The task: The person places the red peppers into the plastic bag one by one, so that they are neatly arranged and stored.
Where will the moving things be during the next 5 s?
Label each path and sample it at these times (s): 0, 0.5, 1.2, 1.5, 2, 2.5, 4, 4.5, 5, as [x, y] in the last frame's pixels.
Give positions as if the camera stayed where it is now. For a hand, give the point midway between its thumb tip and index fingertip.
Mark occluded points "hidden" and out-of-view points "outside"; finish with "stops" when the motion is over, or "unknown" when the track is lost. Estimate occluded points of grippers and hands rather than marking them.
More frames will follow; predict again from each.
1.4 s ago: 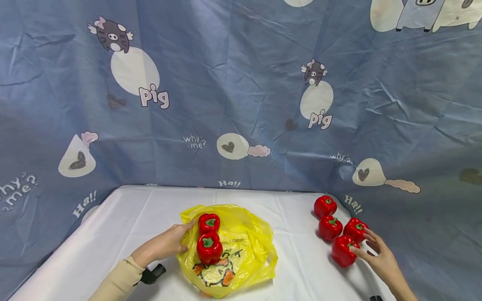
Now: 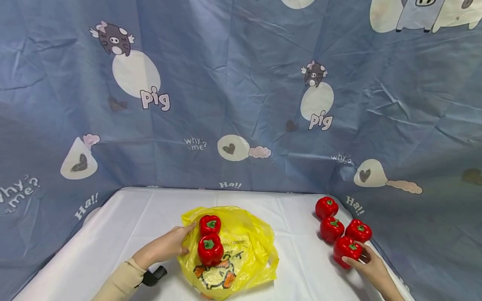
red bell pepper: [346, 252] [346, 251] [343, 249] [339, 247] [330, 243] [317, 236] [264, 225] [254, 231] [247, 240]
right hand: [345, 249] [345, 248] [342, 245] [339, 244] [329, 239] [317, 234] [261, 223] [251, 228] [244, 237]

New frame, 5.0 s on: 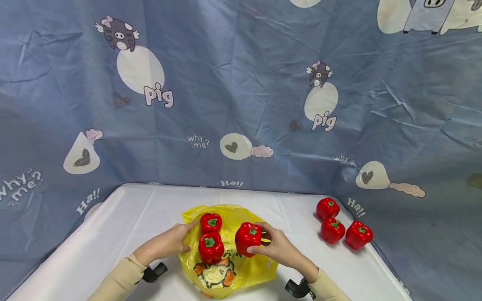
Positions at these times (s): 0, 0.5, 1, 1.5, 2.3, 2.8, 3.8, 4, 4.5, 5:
red bell pepper: [249, 239] [241, 250] [232, 263] [230, 265] stops
right hand: [245, 236] [238, 247] [229, 261] [226, 264] [225, 265] [225, 265] [231, 259] [235, 258] [247, 251] [262, 245]

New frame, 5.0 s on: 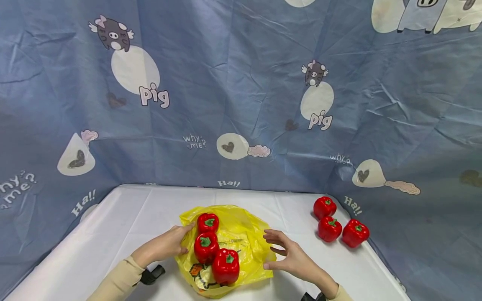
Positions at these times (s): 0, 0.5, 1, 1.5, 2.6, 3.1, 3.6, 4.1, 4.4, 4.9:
right hand: [259, 245] [277, 238] [300, 229] [320, 222] [335, 218] [332, 220] [329, 223] [327, 224] stops

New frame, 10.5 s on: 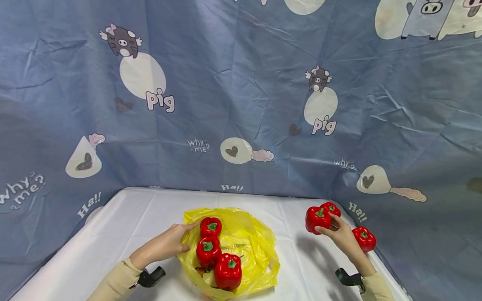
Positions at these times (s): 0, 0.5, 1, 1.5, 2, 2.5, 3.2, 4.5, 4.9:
red bell pepper: [318, 220] [307, 215] [296, 213] [280, 213] [262, 216] [247, 224] [234, 236] [232, 240] [231, 240]
right hand: [317, 219] [306, 215] [293, 212] [276, 213] [258, 216] [244, 224] [231, 234] [234, 237] [240, 236]

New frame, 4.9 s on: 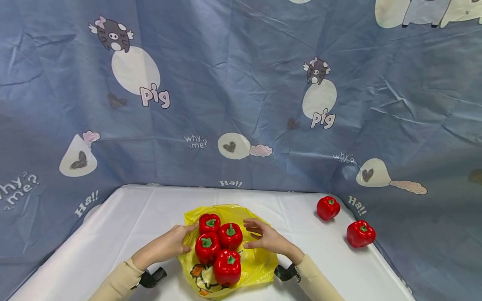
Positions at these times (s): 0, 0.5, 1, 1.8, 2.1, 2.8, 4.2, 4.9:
right hand: [239, 231] [247, 228] [259, 228] [282, 221] [294, 220] [330, 214] [366, 218] [364, 226]

